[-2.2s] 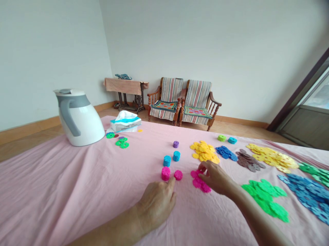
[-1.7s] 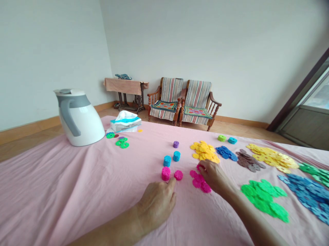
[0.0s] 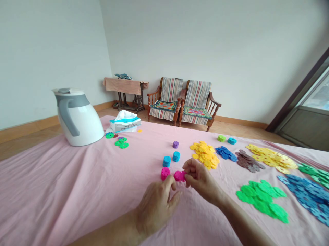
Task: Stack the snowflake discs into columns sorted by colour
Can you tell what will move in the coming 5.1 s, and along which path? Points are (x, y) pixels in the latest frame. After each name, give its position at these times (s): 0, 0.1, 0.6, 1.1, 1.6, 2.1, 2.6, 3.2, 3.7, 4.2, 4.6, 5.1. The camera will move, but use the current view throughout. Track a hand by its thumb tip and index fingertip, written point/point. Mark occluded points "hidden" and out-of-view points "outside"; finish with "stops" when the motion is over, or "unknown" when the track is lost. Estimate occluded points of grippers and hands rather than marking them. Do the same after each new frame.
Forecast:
magenta snowflake disc: (182, 176) (178, 178) (175, 178) (186, 165) (178, 173) (178, 174) (178, 174) (178, 174) hidden hidden hidden hidden
magenta snowflake disc: hidden hidden hidden hidden hidden hidden (199, 179) (195, 174) (182, 171) (178, 173) stops
left hand: (176, 192)/(177, 191) (179, 188)/(177, 187) (175, 175)/(173, 184) (180, 197)/(177, 202) (178, 201)/(177, 208) stops
right hand: (186, 178)/(185, 173) (184, 181)/(181, 178) (177, 187)/(173, 175) (184, 169)/(184, 163) (180, 178)/(179, 172) (196, 167)/(194, 168) (202, 183)/(199, 177) (193, 177)/(192, 174) (184, 176)/(183, 171) (180, 178)/(180, 174) (180, 178)/(180, 174) (197, 182)/(195, 179)

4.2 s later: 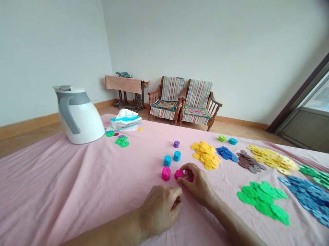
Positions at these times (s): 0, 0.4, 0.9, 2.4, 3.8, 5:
magenta snowflake disc: hidden hidden (197, 180) (185, 171) (178, 173) (179, 173)
right hand: (181, 177)/(181, 173) (181, 178)/(181, 173) (198, 182)/(196, 179) (189, 172)/(188, 175) (177, 179)/(177, 167) (178, 177)/(176, 172)

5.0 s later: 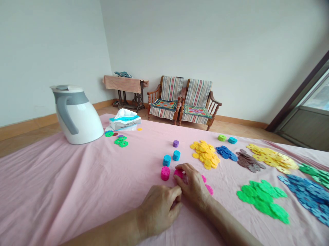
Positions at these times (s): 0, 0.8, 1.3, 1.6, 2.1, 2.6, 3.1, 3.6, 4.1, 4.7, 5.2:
magenta snowflake disc: hidden (192, 172) (192, 170) (182, 171) (180, 172) (178, 172) (178, 172) (178, 172) (178, 172) (178, 172) hidden
magenta snowflake disc: hidden hidden hidden hidden hidden hidden hidden hidden (202, 180) (200, 179) (183, 169)
right hand: (177, 176)/(175, 172) (195, 175)/(193, 172) (193, 169)/(194, 171) (185, 170)/(186, 172) (187, 170)/(185, 170) (192, 175)/(187, 178) (191, 176)/(186, 178) (192, 175)/(186, 177) (206, 168)/(201, 170) (204, 182)/(203, 179) (186, 167)/(187, 169)

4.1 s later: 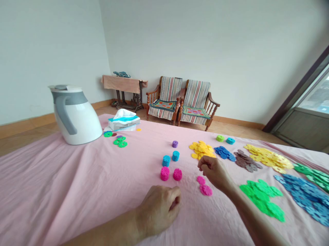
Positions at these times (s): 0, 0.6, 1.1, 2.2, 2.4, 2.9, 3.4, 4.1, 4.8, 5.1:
magenta snowflake disc: (200, 180) (199, 179) (182, 169) (177, 171) (177, 171) (177, 171) hidden hidden hidden hidden
magenta snowflake disc: (207, 189) (207, 189) hidden (208, 188) (207, 187) (185, 169) (178, 170) (177, 171) hidden hidden
magenta snowflake disc: (204, 191) (204, 191) (204, 191) (204, 191) (204, 191) (204, 191) (204, 191) (199, 188) (178, 170) (177, 171)
right hand: (205, 168)/(200, 170) (203, 182)/(202, 179) (185, 167)/(187, 169) (209, 192)/(207, 186) (208, 190)/(207, 186) (187, 167)/(189, 170) (182, 168)/(183, 170) (201, 188)/(200, 186) (181, 170)/(183, 171) (185, 167)/(186, 171)

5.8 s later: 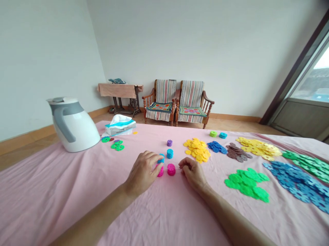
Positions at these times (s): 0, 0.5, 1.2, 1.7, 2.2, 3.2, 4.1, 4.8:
left hand: (162, 164)/(166, 160) (168, 166)/(167, 167) (172, 170)/(170, 169) (172, 170)/(171, 169) (172, 170)/(170, 171) (170, 170)/(168, 170) (165, 150)/(171, 148) (166, 161)/(172, 160)
right hand: (186, 169)/(179, 167) (181, 175)/(178, 181) (179, 174)/(177, 180) (178, 173)/(176, 178) (177, 171)/(175, 177) (180, 170)/(174, 174) (185, 169)/(177, 170) (181, 172)/(175, 172)

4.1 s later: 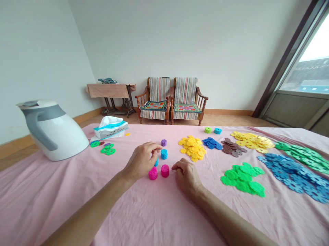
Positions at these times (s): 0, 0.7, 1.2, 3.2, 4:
left hand: (157, 151)/(164, 149) (159, 163)/(166, 161) (160, 163)/(166, 162) (179, 197)/(177, 209) (187, 200)/(188, 209)
right hand: (180, 170)/(172, 171) (176, 174)/(170, 173) (176, 174)/(170, 173) (183, 170)/(174, 167) (197, 180)/(186, 177)

